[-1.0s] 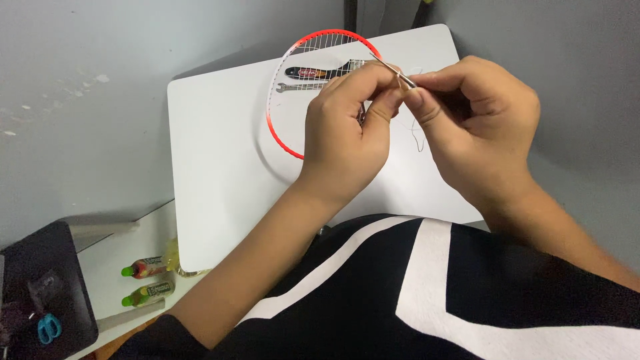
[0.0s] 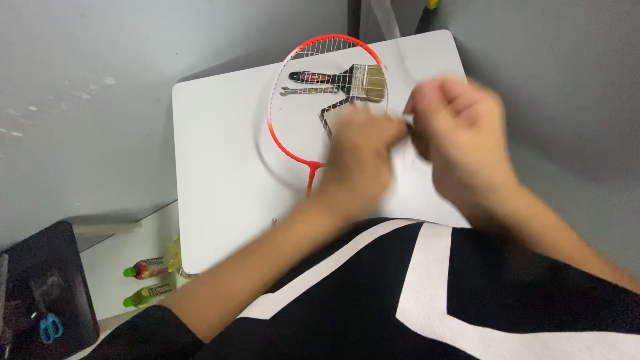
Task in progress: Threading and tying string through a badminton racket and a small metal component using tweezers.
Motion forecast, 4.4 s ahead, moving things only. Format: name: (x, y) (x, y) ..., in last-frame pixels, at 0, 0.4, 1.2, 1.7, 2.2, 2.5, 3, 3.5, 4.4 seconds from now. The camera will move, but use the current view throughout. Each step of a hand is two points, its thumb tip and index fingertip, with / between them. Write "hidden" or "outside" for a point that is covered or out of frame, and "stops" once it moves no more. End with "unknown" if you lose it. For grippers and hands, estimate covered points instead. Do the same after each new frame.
metal tweezers: (408, 120) (487, 8) (458, 31) (480, 29) (474, 51) (457, 65) (460, 68) (443, 96) (464, 108)
piece of white racket string: (371, 87) (361, 85) (351, 120) (344, 133) (273, 141) (351, 213) (339, 227) hidden hidden
left hand: (395, 143)/(405, 140) (358, 54)/(361, 56) (351, 86)/(365, 71) (340, 77)/(356, 75) (254, 91)/(249, 118) (348, 143)/(329, 161) (383, 224)/(413, 238) (310, 155)/(315, 177) (392, 189)/(371, 215)
right hand: (415, 94)/(402, 119) (489, 27)/(478, 61) (415, 71)/(444, 62) (447, 66)/(465, 56) (448, 88)/(461, 78) (435, 104)/(448, 94) (438, 110)/(449, 101) (434, 120)/(432, 127) (455, 133)/(453, 134)

